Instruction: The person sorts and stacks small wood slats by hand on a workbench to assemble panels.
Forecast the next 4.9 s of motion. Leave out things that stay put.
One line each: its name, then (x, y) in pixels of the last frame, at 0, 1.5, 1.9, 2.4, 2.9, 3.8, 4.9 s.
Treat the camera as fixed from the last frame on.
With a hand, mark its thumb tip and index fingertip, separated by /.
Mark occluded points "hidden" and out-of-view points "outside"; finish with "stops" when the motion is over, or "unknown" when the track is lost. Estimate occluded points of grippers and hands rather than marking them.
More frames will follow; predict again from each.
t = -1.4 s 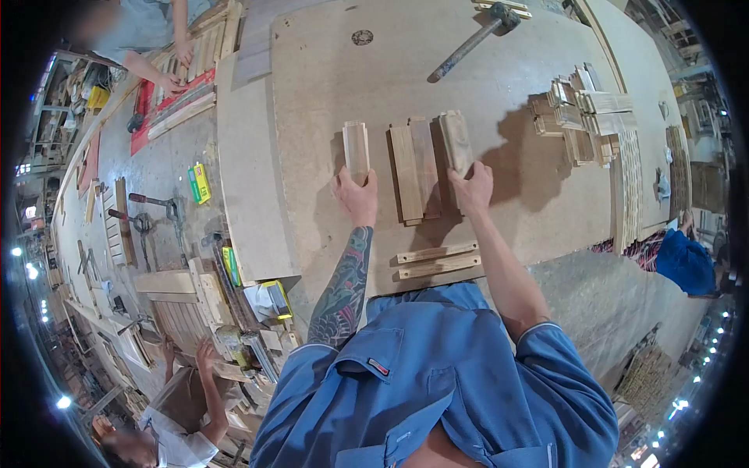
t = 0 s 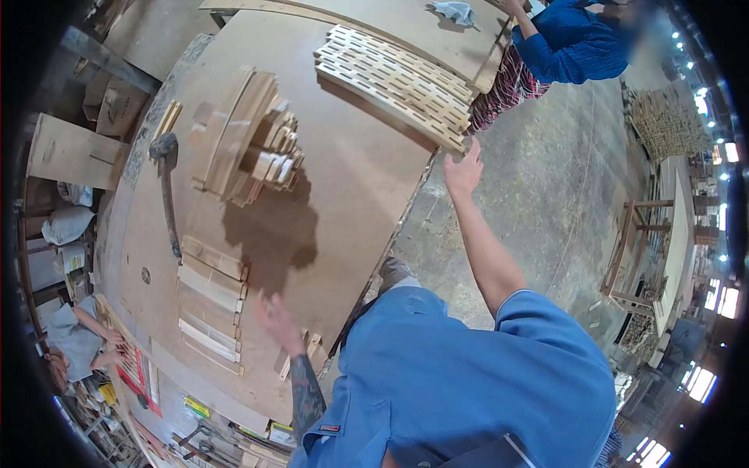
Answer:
pale wood slat: (208, 337) (208, 337) (208, 337) (208, 337) (208, 337) (208, 337) (232, 370)
tan wood slat: (211, 307) (211, 307) (211, 307) (211, 307) (242, 338) (251, 429) hidden
long slotted wood rail: hidden (160, 371) (295, 374) stops
left hand: (275, 297)/(261, 292) (185, 397)/(185, 397) (289, 388)/(282, 381) (256, 359)/(238, 347) (204, 313)/(200, 313) (216, 467)/(211, 454) (240, 438)/(228, 430)
right hand: (450, 154)/(472, 140) (287, 379)/(281, 364) (308, 364)/(279, 357) (297, 354)/(277, 348) (247, 317)/(244, 307) (272, 412)/(268, 406) (218, 372)/(199, 352)

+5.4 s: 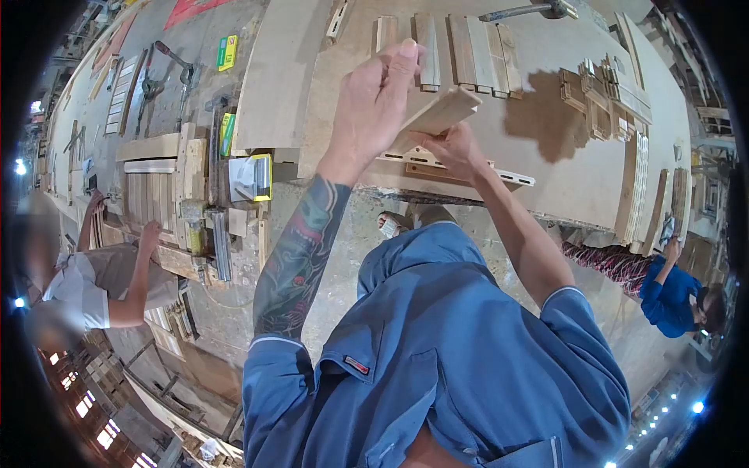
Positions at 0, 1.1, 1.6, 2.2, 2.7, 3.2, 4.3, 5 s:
tan wood slat: (387, 33) (380, 36) (474, 119) hidden hidden hidden hidden hidden
grey-streaked wood slat: (427, 53) (427, 53) (427, 53) (427, 53) (417, 70) (493, 147) hidden hidden
knotty wood slat: (511, 61) (511, 61) (511, 61) (511, 61) (511, 61) (511, 61) (511, 61) (539, 81)
left hand: (415, 48)/(419, 56) (457, 111)/(426, 86) (444, 94)/(438, 79) (452, 101)/(431, 82) (486, 119)/(455, 102) (494, 121)/(451, 104) (519, 123)/(488, 97) (517, 120)/(487, 101)
right hand: (415, 135)/(411, 128) (377, 64)/(392, 56) (436, 144)/(434, 135) (442, 148)/(432, 135) (423, 99)/(431, 93) (462, 166)/(462, 151) (442, 80)/(462, 57) (519, 112)/(515, 108)

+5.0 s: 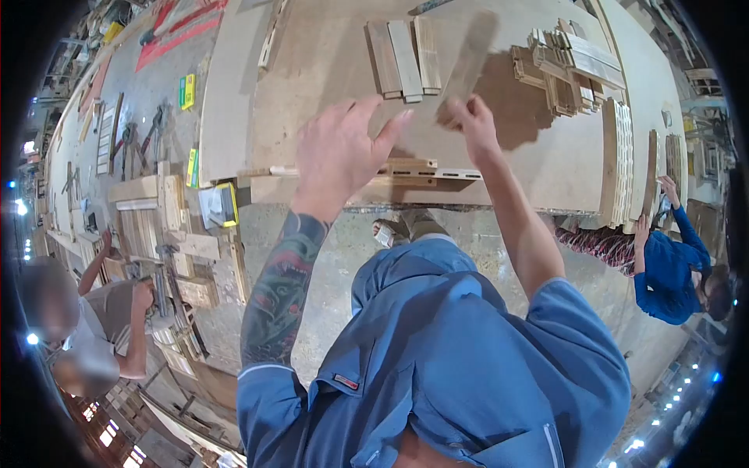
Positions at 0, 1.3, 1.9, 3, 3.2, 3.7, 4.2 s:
whitish wood slat: (405, 60) (405, 60) (405, 60) (405, 60) (402, 58) (511, 167) (476, 182)
light brown wood slat: (427, 55) (427, 55) (469, 67) hidden hidden hidden hidden
left hand: (403, 119)/(373, 105) (501, 141)/(484, 112) (487, 137)/(436, 115) (483, 138)/(440, 110) (484, 142)/(444, 110) (484, 136)/(444, 116) (477, 133)/(442, 112)
right hand: (447, 103)/(447, 99) (424, 163)/(417, 160) (461, 113)/(460, 113) (406, 81)/(421, 65) (405, 82)/(418, 80) (463, 178)/(468, 174) (467, 182)/(461, 175)

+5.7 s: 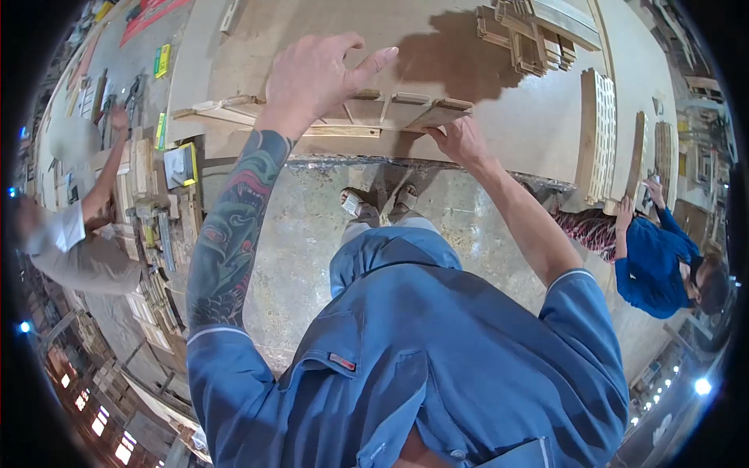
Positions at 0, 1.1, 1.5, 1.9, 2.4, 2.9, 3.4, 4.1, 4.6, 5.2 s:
tan wood slat: hidden (229, 106) (215, 69) (226, 4) hidden hidden hidden hidden hidden hidden
pale wood slat: hidden (213, 108) (202, 70) (211, 7) hidden hidden hidden hidden hidden hidden
grey-streaked wood slat: hidden (247, 100) (231, 64) (240, 0) hidden hidden hidden hidden hidden hidden
tan wood slat: hidden (196, 110) (187, 73) (199, 11) hidden hidden hidden hidden hidden hidden
reddish-brown wood slat: (439, 115) (306, 85) (278, 44) outside hidden hidden hidden hidden hidden hidden
whitish wood slat: (406, 105) (339, 115) (318, 90) (307, 7) hidden hidden hidden hidden hidden hidden
light brown wood slat: (366, 99) (291, 100) (271, 65) outside hidden hidden hidden hidden hidden hidden
knotty wood slat: hidden (265, 97) (246, 63) outside hidden hidden hidden hidden hidden hidden
long slotted wood rail: (345, 121) (244, 50) (242, 14) outside outside hidden hidden hidden hidden hidden
long slotted wood rail: hidden outside (222, 42) outside outside hidden hidden hidden hidden hidden
long slotted wood rail: hidden hidden hidden hidden hidden (588, 143) (535, 121) outside (336, 134) (334, 137)
long slotted wood rail: hidden hidden hidden hidden hidden hidden (533, 128) outside stops
left hand: (388, 58)/(350, 50) (229, 137)/(245, 131) (211, 93)/(226, 89) (225, 18)/(237, 21) outside (553, 132)/(545, 130) (509, 129)/(512, 110) (218, 40)/(206, 42) (290, 129)/(297, 112) outside
right hand: (427, 131)/(427, 120) (230, 6)/outside (260, 31)/(250, 21) outside (478, 137)/(483, 138) (579, 190)/(592, 204) (524, 175)/(528, 170) (406, 118)/(414, 104) (390, 139)/(386, 102) (544, 20)/(526, 20)

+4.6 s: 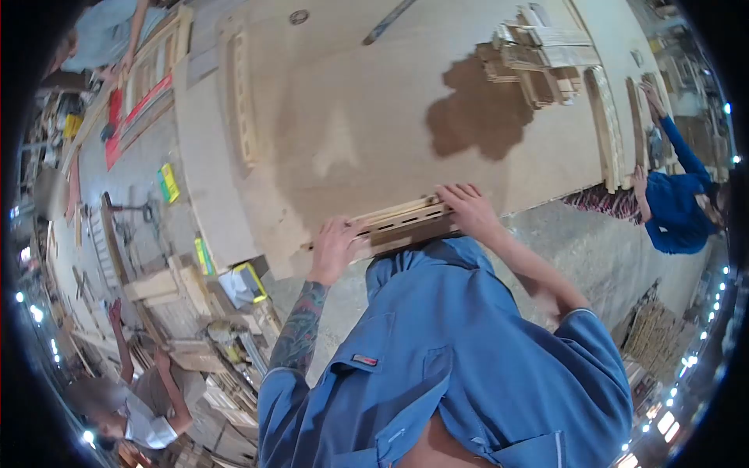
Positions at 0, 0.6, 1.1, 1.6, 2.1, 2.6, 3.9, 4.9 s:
tan wood slat: hidden hidden (417, 75) (336, 124) (333, 133) (281, 143) (302, 223) hidden
brown wood slat: hidden hidden (472, 71) (406, 109) (402, 114) (447, 103) (430, 124) (430, 124)
left hand: (363, 242)/(364, 225) (550, 21)/(527, 12) (421, 104)/(411, 103) (357, 140)/(326, 142) (341, 149)/(320, 143) (304, 152)/(289, 157) (229, 286)/(222, 263) (325, 235)/(298, 213)
right hand: (451, 219)/(438, 187) (556, 65)/(537, 65) (472, 115)/(463, 104) (405, 133)/(423, 123) (399, 139)/(414, 131) (441, 122)/(459, 119) (314, 253)/(318, 241) (411, 97)/(407, 78)

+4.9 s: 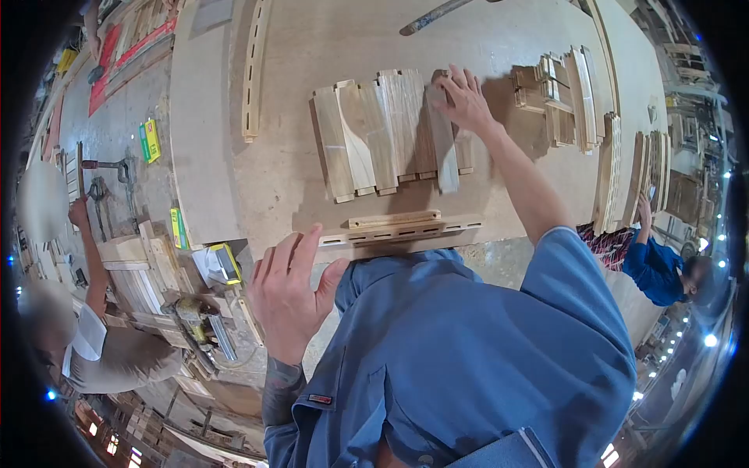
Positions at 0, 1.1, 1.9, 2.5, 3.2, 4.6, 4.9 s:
grainy wood slat: (398, 125) (398, 125) (398, 125) (398, 125) (398, 125) (390, 119) (455, 196)
grainy wood slat: (419, 123) (419, 123) (419, 123) (419, 123) (418, 119) (400, 280) (400, 280)
whitish wood slat: (442, 138) (348, 268) hidden hidden hidden hidden hidden
brown wood slat: (465, 143) (465, 143) (450, 113) (399, 262) hidden hidden hidden
left hand: (347, 261)/(315, 227) (314, 283)/(314, 237) (368, 264)/(346, 238) (353, 257)/(334, 236) (394, 253)/(359, 228) (392, 261)/(359, 243) (391, 262)/(357, 242)
right hand: (439, 103)/(439, 83) (349, 266)/(334, 257) (452, 138)/(473, 129) (374, 253)/(372, 238) (414, 141)/(437, 125) (386, 149)/(405, 139) (429, 221)/(426, 211)

